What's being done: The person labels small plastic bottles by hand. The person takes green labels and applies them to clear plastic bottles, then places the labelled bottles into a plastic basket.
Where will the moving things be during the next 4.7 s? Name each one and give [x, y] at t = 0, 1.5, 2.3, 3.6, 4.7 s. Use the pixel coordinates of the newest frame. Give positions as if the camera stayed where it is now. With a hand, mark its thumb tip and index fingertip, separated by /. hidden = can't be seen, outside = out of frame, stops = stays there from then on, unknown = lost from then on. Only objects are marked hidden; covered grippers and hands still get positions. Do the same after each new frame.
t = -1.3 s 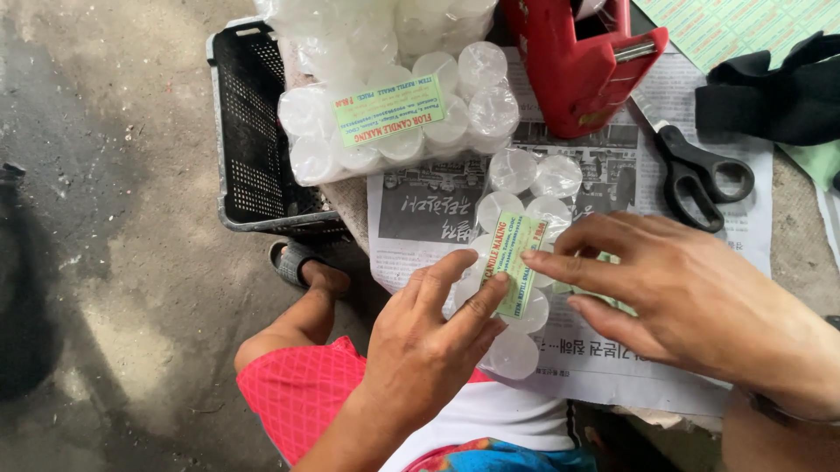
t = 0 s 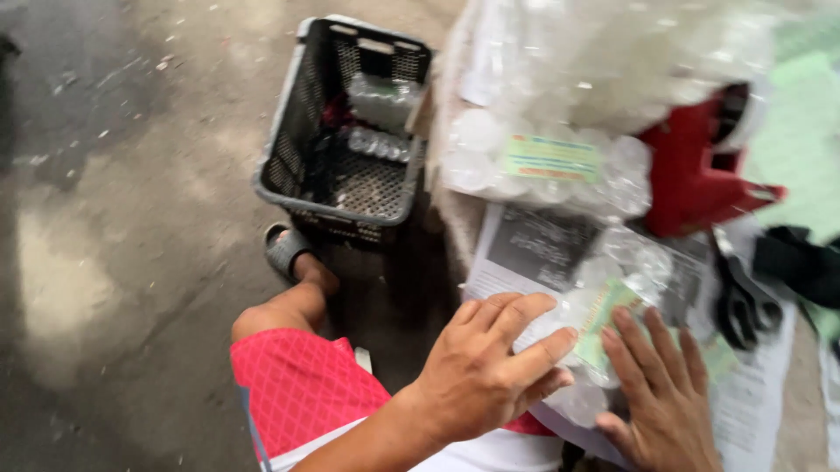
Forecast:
green printed label: [605, 325] [624, 337] [613, 333] [617, 333] [608, 334]
red tape dispenser: [698, 164] [728, 136] [755, 152] [714, 160] [714, 160]
strip of clear tape: hidden hidden hidden [678, 223] [648, 308]
left hand: [570, 370]/[563, 333] [738, 216]/[713, 184] [820, 153]/[787, 172] [698, 210]/[684, 221] [647, 307]/[652, 300]
right hand: [596, 425]/[608, 335] [634, 448]/[649, 357] [601, 428]/[642, 359] [625, 442]/[635, 349] [613, 429]/[623, 341]

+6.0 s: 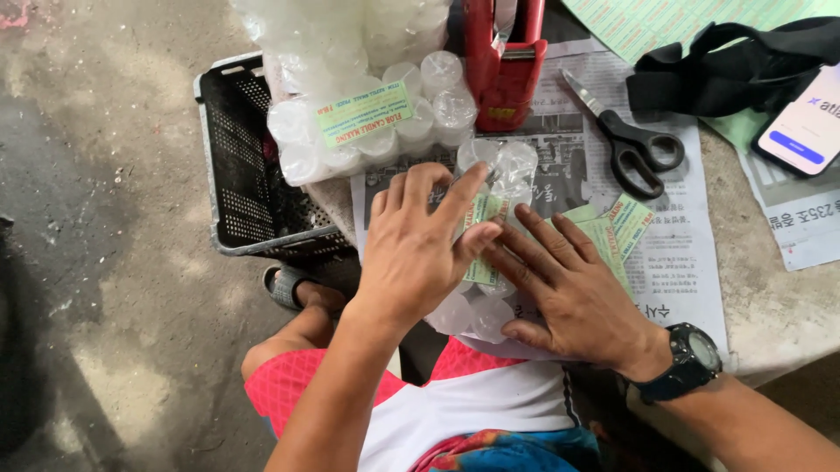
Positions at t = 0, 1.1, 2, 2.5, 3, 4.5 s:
strip of clear tape: hidden hidden [512, 19] [523, 85] [527, 95] [483, 307]
left hand: [496, 230]/[481, 173] [509, 165]/[490, 134] outside/[505, 25] [520, 80]/[520, 105] [528, 90]/[515, 118] [480, 330]/[461, 332]
right hand: [501, 334]/[485, 244] [507, 265]/[493, 181] [526, 261]/[516, 178] [522, 260]/[514, 177] [521, 258]/[512, 176] [500, 305]/[498, 297]

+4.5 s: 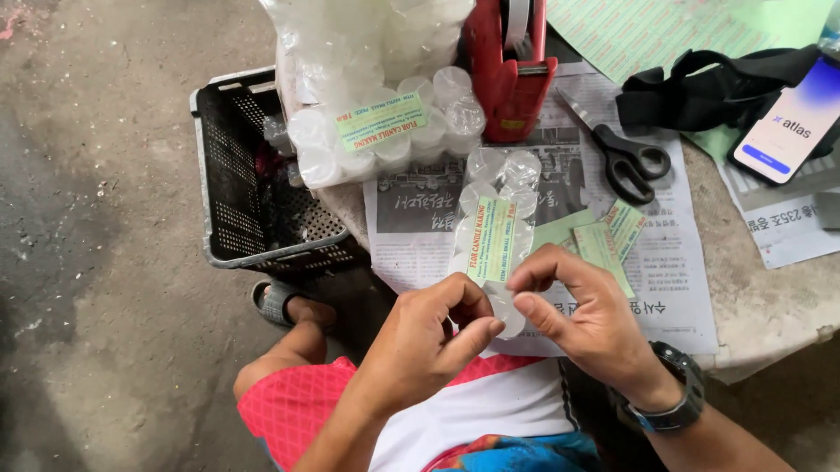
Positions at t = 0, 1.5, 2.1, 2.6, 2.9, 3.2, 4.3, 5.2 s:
strip of clear tape: [501, 302] [488, 320] [486, 331] [471, 341] [472, 345] [467, 344] [466, 350] [472, 355]
left hand: [498, 324]/[481, 327] [466, 335]/[462, 332] [473, 358]/[466, 369] [451, 342]/[454, 345] [454, 346]/[461, 348] [453, 347]/[459, 348] [449, 359]/[458, 351] [461, 367]/[462, 370]
right hand: [520, 297]/[515, 292] [520, 312]/[512, 273] [509, 321]/[503, 311] [496, 342]/[483, 333] [483, 353]/[479, 346] [474, 352]/[474, 347] [483, 346]/[485, 351] [482, 353]/[491, 363]

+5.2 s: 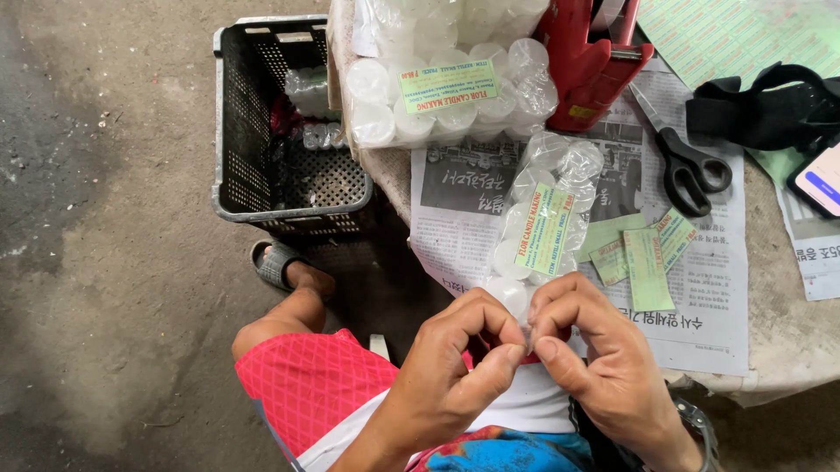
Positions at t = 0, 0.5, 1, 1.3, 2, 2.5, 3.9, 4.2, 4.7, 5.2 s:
strip of clear tape: [528, 340] [521, 341] [535, 334] [546, 331] [540, 333] [545, 328] [552, 295] [552, 279] [544, 270] [545, 270]
left hand: [517, 349]/[516, 353] [515, 346]/[516, 336] [525, 331]/[520, 343] [525, 343]/[522, 351] [525, 352]/[523, 357] [517, 350]/[516, 354] [526, 325]/[520, 301] [534, 306]/[546, 309] [529, 296]/[532, 303] [526, 293]/[528, 296]
right hand: [541, 338]/[542, 350] [536, 348]/[537, 349] [546, 349]/[534, 330] [574, 336]/[531, 290] [562, 326]/[536, 353] [568, 310]/[560, 314] [574, 268]/[570, 276] [551, 251]/[555, 248] [547, 239]/[555, 237] [580, 250]/[560, 230]

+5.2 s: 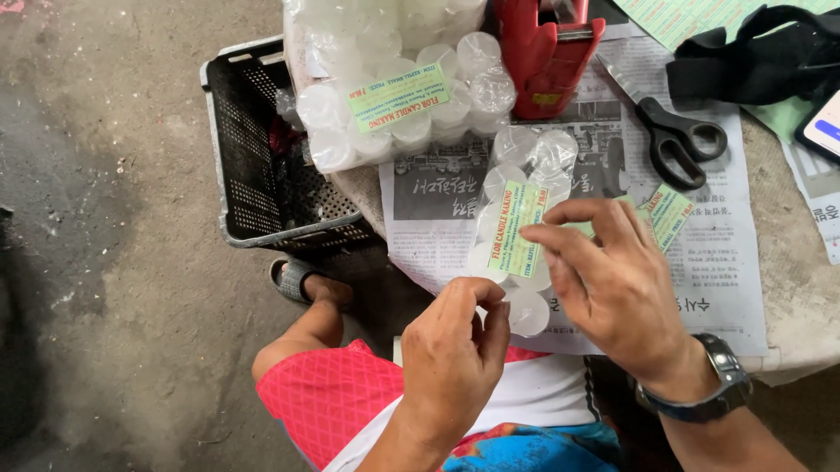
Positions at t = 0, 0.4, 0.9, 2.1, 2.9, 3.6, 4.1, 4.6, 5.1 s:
strip of clear tape: hidden hidden hidden hidden hidden hidden [561, 8] [584, 23] [572, 44]
left hand: [497, 303]/[496, 307] [494, 300]/[499, 305] [498, 298]/[508, 286] [537, 362]/[518, 274] [548, 430]/[527, 352] [546, 25]/[522, 52] outside/[551, 15] [601, 21]/[579, 41] [577, 55]/[561, 61]
right hand: [549, 250]/[524, 233] [541, 298]/[502, 260] [539, 303]/[515, 259] [543, 356]/[516, 321] [568, 290]/[550, 245] [616, 59]/outside [606, 79]/[625, 5] [626, 69]/[620, 3] [625, 70]/[620, 6]

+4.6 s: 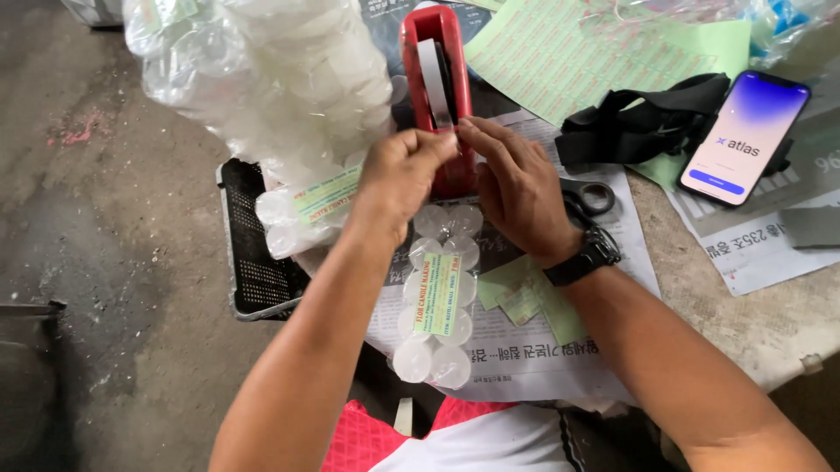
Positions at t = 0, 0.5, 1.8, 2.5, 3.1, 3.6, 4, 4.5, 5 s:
strip of clear tape: [448, 134] [448, 146] [434, 182] [419, 210] [448, 271] [452, 339] [442, 295] stops
left hand: [456, 132]/[450, 145] [452, 154]/[447, 157] [430, 195]/[424, 204] [404, 211]/[406, 213] [427, 285]/[430, 278] [425, 345]/[428, 336] [418, 289]/[420, 286] [417, 286]/[416, 272] [419, 285]/[419, 267]
right hand: [482, 163]/[459, 123] [478, 165]/[455, 126] [473, 162]/[462, 127] [425, 199]/[429, 200] [469, 272]/[471, 279] [479, 341]/[477, 341] [467, 294]/[477, 306] [466, 289]/[485, 306] [480, 290]/[491, 304]

